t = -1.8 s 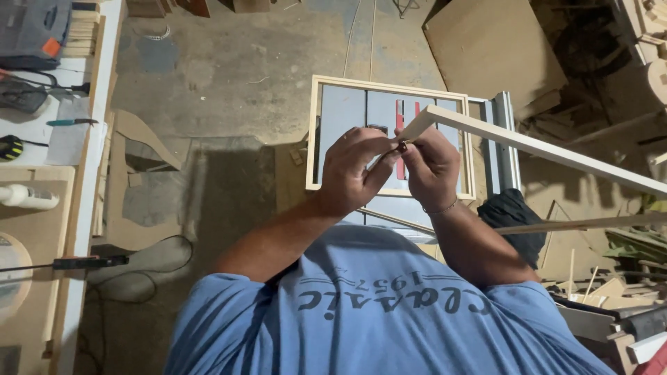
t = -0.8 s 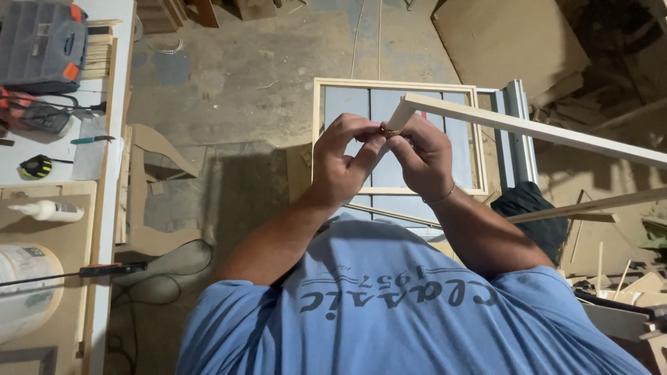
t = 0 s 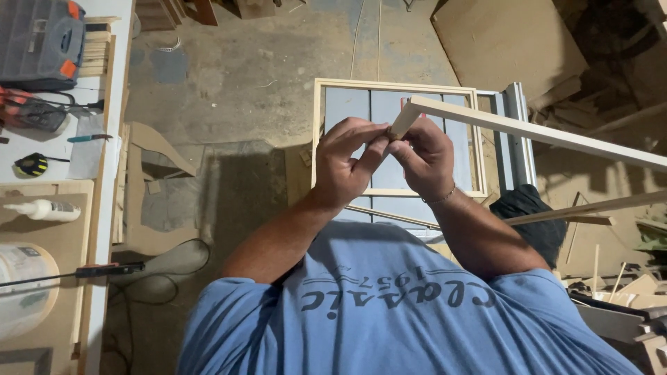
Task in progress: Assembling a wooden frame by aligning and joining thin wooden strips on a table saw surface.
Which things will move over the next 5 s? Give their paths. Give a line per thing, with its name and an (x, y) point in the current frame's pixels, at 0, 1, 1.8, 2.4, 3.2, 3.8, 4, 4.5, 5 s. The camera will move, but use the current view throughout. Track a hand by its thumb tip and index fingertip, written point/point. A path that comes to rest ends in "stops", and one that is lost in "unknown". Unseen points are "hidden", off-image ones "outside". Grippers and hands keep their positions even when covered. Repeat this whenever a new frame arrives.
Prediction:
wooden strip frame: (511, 125) (508, 117) (508, 117) (517, 119) (517, 119) (522, 120) (524, 121) (517, 114) (519, 103)
left hand: (384, 139)/(391, 128) (388, 155)/(386, 152) (381, 133)/(388, 128) (386, 143)/(383, 129) (388, 139)/(389, 125) (381, 143)/(385, 132) (384, 147)/(387, 138) (386, 140)/(385, 137) (385, 140)/(386, 137)

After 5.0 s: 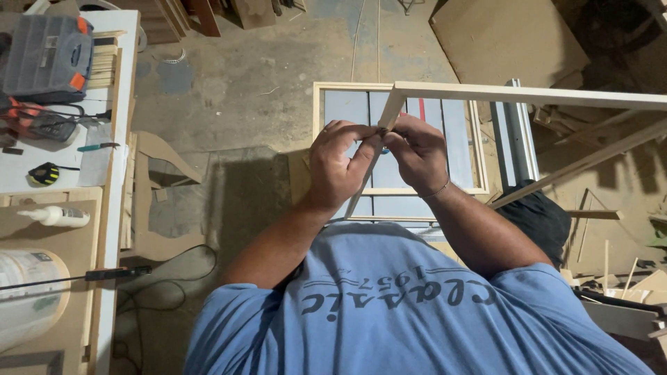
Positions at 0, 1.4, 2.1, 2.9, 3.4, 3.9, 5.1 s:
wooden strip frame: (505, 94) (509, 119) (523, 135) (486, 128) (476, 104) (543, 171) (595, 200)
left hand: (377, 136)/(378, 133) (374, 137)/(376, 124) (380, 143)/(381, 134) (381, 134)/(377, 134) (381, 144)/(377, 144) (472, 160)/(465, 153) (562, 182)/(565, 166)
right hand: (384, 134)/(378, 131) (384, 130)/(378, 128) (408, 174)/(418, 176) (525, 218)/(522, 190) (538, 194)/(530, 188) (557, 126)/(553, 112) (540, 100)/(531, 94)

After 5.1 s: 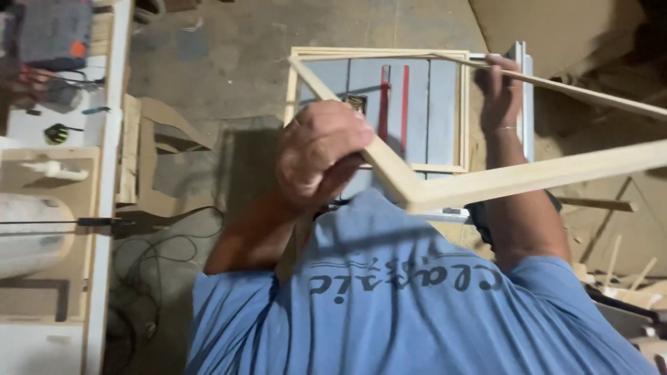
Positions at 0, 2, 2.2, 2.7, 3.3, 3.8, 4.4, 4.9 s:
wooden strip frame: (500, 181) (354, 51) (367, 91) (382, 20) (405, 55) (397, 57) (326, 64) (343, 154)
small brass hinge: hidden hidden (225, 107) (263, 103) (273, 107) (249, 99) (256, 102) (263, 109)
left hand: (362, 155)/(367, 138) (220, 123)/(220, 103) (226, 117)/(230, 103) (262, 109)/(265, 93) (273, 115)/(273, 99) (247, 107)/(256, 95) (254, 110)/(258, 95) (256, 116)/(254, 103)
right hand: (496, 66)/(490, 59) (534, 86)/(522, 93) (510, 96)/(514, 93) (490, 121)/(496, 117) (479, 134)/(482, 136) (471, 141)/(472, 144) (450, 162)/(455, 169) (278, 122)/(277, 114)

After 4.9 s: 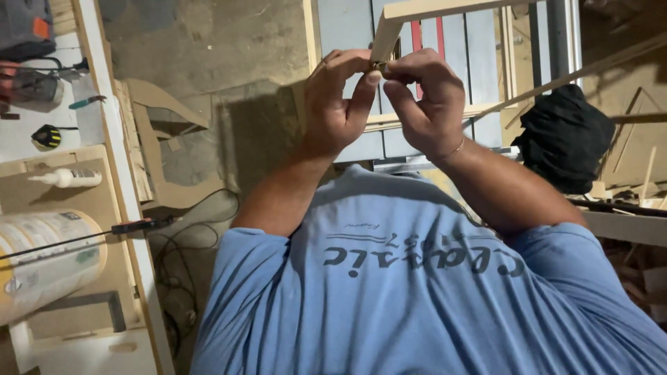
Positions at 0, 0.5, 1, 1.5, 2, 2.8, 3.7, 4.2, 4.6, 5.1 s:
wooden strip frame: (500, 106) (497, 113) (500, 113) (513, 108) (507, 110) (516, 107) (512, 106) stops
small brass hinge: (378, 66) (376, 66) (373, 67) (372, 67) (373, 64) (374, 68) (374, 69) (371, 68) (375, 57) (375, 52)
left hand: (375, 76)/(372, 60) (372, 77)/(368, 65) (369, 78)/(369, 65) (371, 76)/(364, 70) (378, 75)/(366, 65) (379, 86)/(370, 75) (379, 85)/(373, 71) (375, 84)/(361, 69) (371, 71)/(369, 54) (376, 63)/(375, 54)
right hand: (391, 81)/(392, 70) (380, 72)/(387, 71) (381, 76)/(384, 74) (380, 73)/(385, 74) (380, 71)/(387, 69) (378, 74)/(383, 63) (377, 73)/(389, 70) (382, 70)/(388, 65) (384, 54)/(382, 45) (388, 51)/(378, 44)

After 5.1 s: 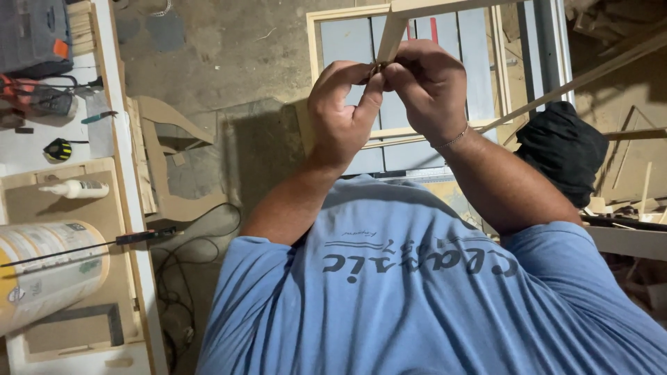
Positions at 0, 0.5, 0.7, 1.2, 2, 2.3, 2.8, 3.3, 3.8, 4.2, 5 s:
wooden strip frame: (505, 118) (508, 117) (507, 117) (505, 118) (505, 120) (552, 152) (514, 38) (518, 117) (507, 111) (510, 111) (514, 113)
small brass hinge: (377, 67) (379, 57) (379, 55) (378, 54) (377, 53) (381, 52) (379, 53) (380, 58) (382, 60) stops
left hand: (378, 77)/(377, 69) (375, 67)/(374, 61) (377, 66)/(374, 59) (373, 67)/(373, 56) (374, 66)/(373, 62) (376, 64)/(375, 59) (371, 61)/(368, 61) (373, 64)/(364, 66) (377, 69)/(373, 53) (375, 71)/(377, 63) (372, 66)/(373, 69)
right hand: (389, 66)/(380, 60) (384, 58)/(377, 48) (385, 61)/(384, 50) (386, 59)/(386, 50) (386, 55)/(386, 49) (387, 53)/(387, 48) (381, 53)/(387, 49) (383, 58)/(384, 51) (387, 61)/(386, 51) (387, 64)/(382, 55) (385, 69)/(389, 62)

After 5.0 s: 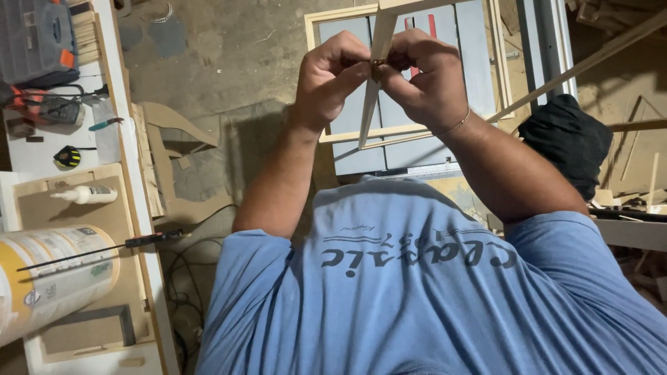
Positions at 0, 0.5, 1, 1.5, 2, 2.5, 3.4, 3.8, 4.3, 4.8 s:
wooden strip frame: (511, 108) (507, 111) (508, 111) (503, 109) (507, 105) (524, 124) (505, 24) (525, 130) (513, 120) (518, 124)
left hand: (367, 67)/(368, 69) (367, 69)/(366, 73) (370, 68)/(371, 70) (370, 69)/(371, 68) (380, 78)/(372, 60) (388, 81)/(370, 68) (370, 78)/(369, 71) (370, 78)/(367, 74) (376, 77)/(368, 76) (371, 78)/(366, 70)
right hand: (382, 69)/(384, 62) (380, 70)/(389, 65) (382, 68)/(383, 62) (385, 66)/(388, 62) (387, 67)/(384, 60) (387, 62)/(392, 60) (378, 67)/(381, 63) (377, 73)/(369, 63) (386, 70)/(369, 71) (605, 28)/(605, 26)

